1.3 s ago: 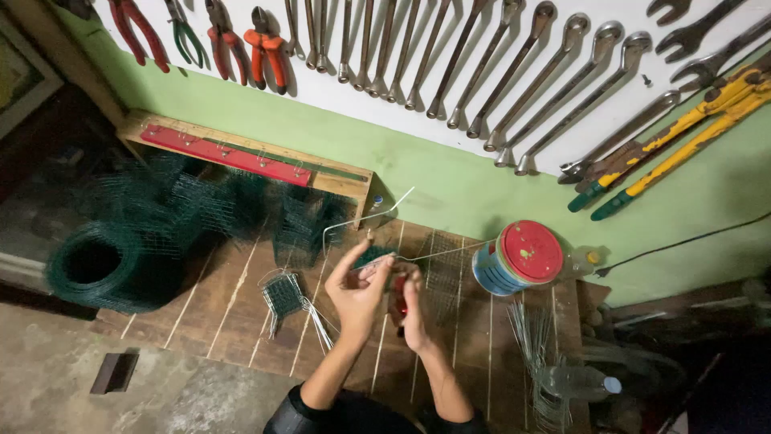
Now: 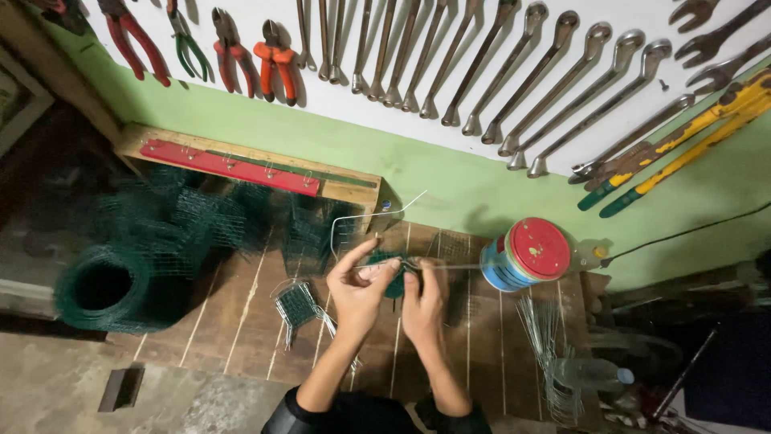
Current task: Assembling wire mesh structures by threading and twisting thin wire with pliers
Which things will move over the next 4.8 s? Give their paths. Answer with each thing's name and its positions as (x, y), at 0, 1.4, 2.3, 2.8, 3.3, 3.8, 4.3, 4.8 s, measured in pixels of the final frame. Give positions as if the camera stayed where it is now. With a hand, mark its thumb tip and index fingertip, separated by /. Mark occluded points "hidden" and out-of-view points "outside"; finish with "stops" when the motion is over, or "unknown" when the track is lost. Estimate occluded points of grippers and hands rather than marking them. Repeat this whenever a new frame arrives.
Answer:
bent wire frame with mesh panel: (376, 244) (365, 248) (385, 248) (384, 252) (393, 250) (393, 253) stops
red-handled pliers: (410, 272) (387, 282) (430, 291) (431, 296) (425, 290) (435, 278) (445, 277) (448, 277)
left hand: (392, 266)/(377, 240) (376, 266)/(365, 249) (393, 278)/(383, 244) (397, 285)/(388, 253) (404, 280)/(397, 250) stops
right hand: (409, 272)/(415, 260) (390, 273)/(376, 272) (407, 283)/(409, 278) (406, 285)/(413, 283) (420, 284)/(416, 274) (418, 285)/(425, 271) stops

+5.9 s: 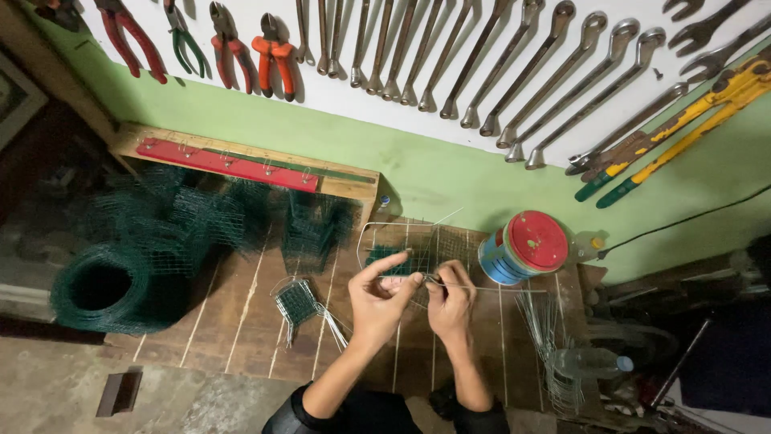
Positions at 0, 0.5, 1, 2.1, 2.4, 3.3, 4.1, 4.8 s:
bent wire frame with mesh panel: (399, 250) (399, 238) (427, 232) (438, 246) (435, 247) (432, 244) (445, 256) (440, 263)
red-handled pliers: (438, 285) (433, 290) (469, 274) (472, 295) (467, 296) (438, 286) (441, 306) (441, 297)
left hand: (416, 279)/(407, 255) (417, 265)/(407, 238) (426, 262)/(418, 234) (442, 281)/(432, 245) (438, 273)/(428, 248) (438, 273)/(435, 254) (435, 276)/(442, 262) (435, 276)/(436, 264)
right hand: (424, 276)/(437, 276) (419, 282)/(420, 282) (464, 257)/(457, 255) (476, 273)/(459, 267) (470, 275)/(454, 269) (441, 287)/(442, 268) (446, 277)/(433, 293) (445, 281)/(432, 292)

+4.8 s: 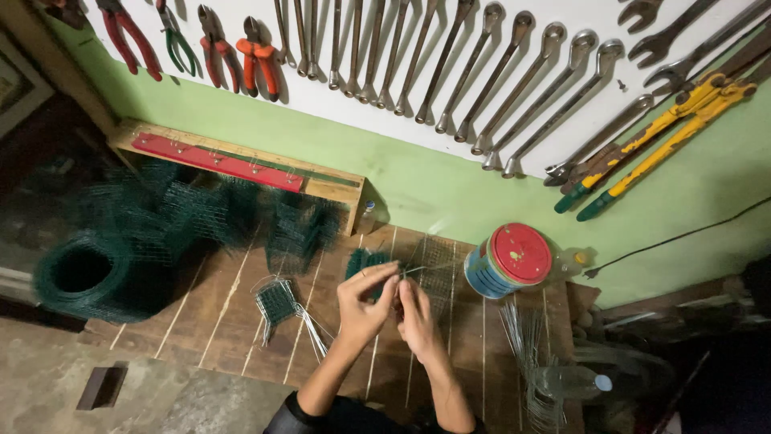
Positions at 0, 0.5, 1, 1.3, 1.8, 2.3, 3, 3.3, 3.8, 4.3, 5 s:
bent wire frame with mesh panel: (398, 265) (405, 256) (404, 255) (388, 248) (368, 243) (367, 241) (384, 246) (372, 238) (369, 237) (361, 227) (363, 231)
red-handled pliers: (402, 301) (435, 275) (426, 273) (414, 268) (388, 272) (389, 301) (396, 290) (391, 288) (382, 293) (386, 255) (395, 248)
left hand: (393, 278)/(394, 266) (399, 286)/(404, 267) (395, 285)/(402, 268) (387, 280)/(392, 262) (367, 275)/(369, 256) (367, 268)/(370, 252) (375, 266)/(381, 252) (371, 265)/(374, 248) (363, 262)/(364, 244) (354, 260)/(359, 240) (359, 267)/(364, 248)
right hand: (406, 285)/(395, 296) (410, 290)/(421, 272) (403, 288)/(415, 270) (397, 278)/(405, 268) (379, 275)/(386, 259) (371, 287)/(380, 266) (387, 271)/(392, 261) (380, 268)/(384, 259) (365, 279)/(386, 266) (380, 264)/(385, 251) (377, 266)/(387, 247)

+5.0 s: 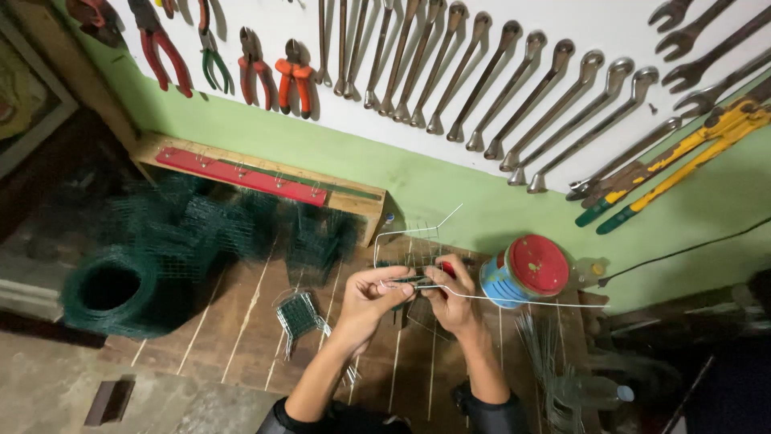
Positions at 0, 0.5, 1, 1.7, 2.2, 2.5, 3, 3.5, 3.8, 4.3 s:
bent wire frame with mesh panel: (407, 254) (405, 257) (404, 242) (417, 262) (410, 255) (411, 252) (423, 271) (425, 273) (417, 257) (400, 252)
red-handled pliers: (438, 271) (428, 288) (425, 287) (439, 274) (433, 278) (432, 288) (445, 278) (444, 284) (441, 282) (429, 286)
left hand: (406, 290)/(408, 271) (405, 283)/(404, 268) (404, 276)/(404, 256) (403, 288)/(410, 270) (406, 288)/(410, 272) (407, 286)/(411, 265) (411, 297)/(418, 279) (413, 302)/(420, 284) (412, 292)/(416, 272) (410, 284)/(403, 256)
right hand: (422, 289)/(428, 269) (417, 282)/(417, 274) (415, 281)/(422, 271) (419, 293)/(425, 276) (418, 292)/(431, 276) (416, 291)/(424, 277) (429, 307)/(436, 278) (429, 311)/(436, 289) (423, 296)/(438, 285) (422, 286)/(419, 276)

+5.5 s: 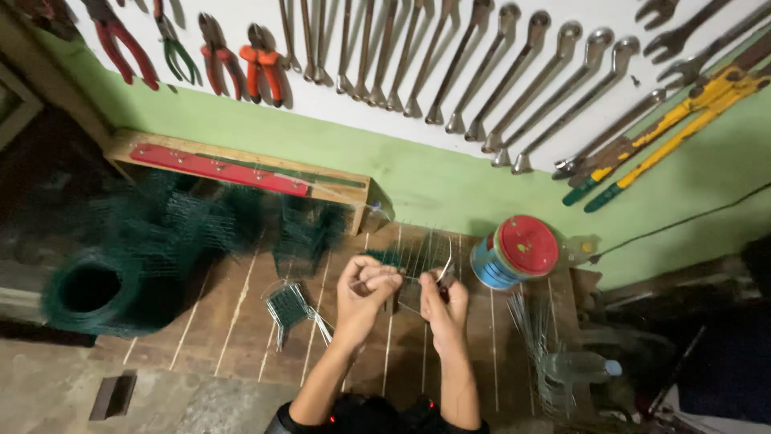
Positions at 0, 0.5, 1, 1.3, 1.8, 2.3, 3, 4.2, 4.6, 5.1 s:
bent wire frame with mesh panel: (417, 253) (432, 255) (433, 257) (440, 259) (426, 252) (430, 254) (428, 251) (433, 263) stops
red-handled pliers: (441, 287) (455, 287) (455, 289) (467, 285) (459, 289) (432, 292) (428, 291) (449, 278) (447, 282) (429, 295)
left hand: (394, 282)/(380, 266) (414, 289)/(397, 252) (416, 285)/(397, 257) (407, 286)/(396, 274) (418, 283)/(420, 262) (422, 284)/(422, 265) (421, 281)/(418, 259) (423, 295)/(428, 269) (423, 291)/(425, 267) (421, 285)/(423, 266)
right hand: (425, 277)/(425, 283) (436, 278)/(441, 290) (435, 280)/(441, 294) (447, 279)/(451, 290) (452, 286)/(443, 284) (433, 296)/(429, 281) (430, 292)/(422, 280) (434, 294)/(438, 275) (432, 290)/(435, 275) (428, 294)/(418, 294)

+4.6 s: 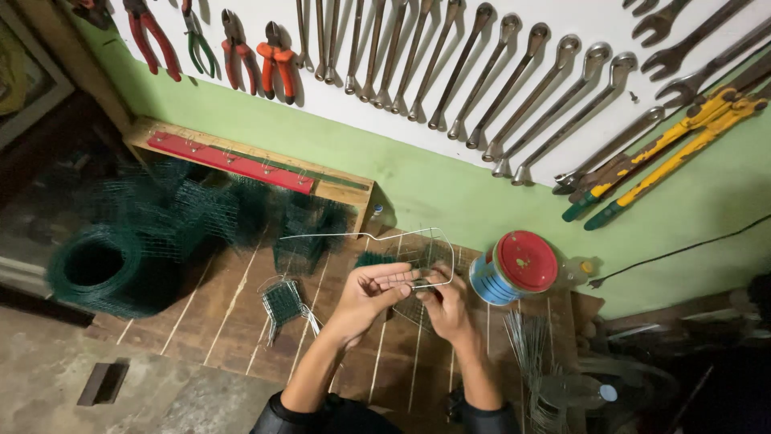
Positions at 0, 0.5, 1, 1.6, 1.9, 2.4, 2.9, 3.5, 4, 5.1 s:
bent wire frame with mesh panel: (418, 258) (414, 260) (427, 265) (427, 268) (429, 263) (419, 264) (405, 258) (386, 247) stops
red-handled pliers: (431, 283) (416, 298) (441, 289) (444, 294) (435, 301) (447, 305) (449, 281) (415, 276) stops
left hand: (405, 290)/(410, 266) (404, 284)/(408, 265) (407, 294)/(417, 271) (410, 300)/(417, 273) (413, 294)/(418, 272) (401, 294)/(397, 251) (386, 292)/(389, 260) (351, 278)/(359, 245) (354, 266)/(357, 246) (357, 275)/(360, 251)
right hand: (415, 290)/(420, 276) (415, 297)/(406, 297) (420, 302)/(427, 286) (422, 303)/(431, 292) (422, 297)/(428, 299) (455, 292)/(439, 284) (440, 264)/(435, 256) (390, 273)/(409, 248) (384, 273)/(407, 248) (391, 271)/(409, 248)

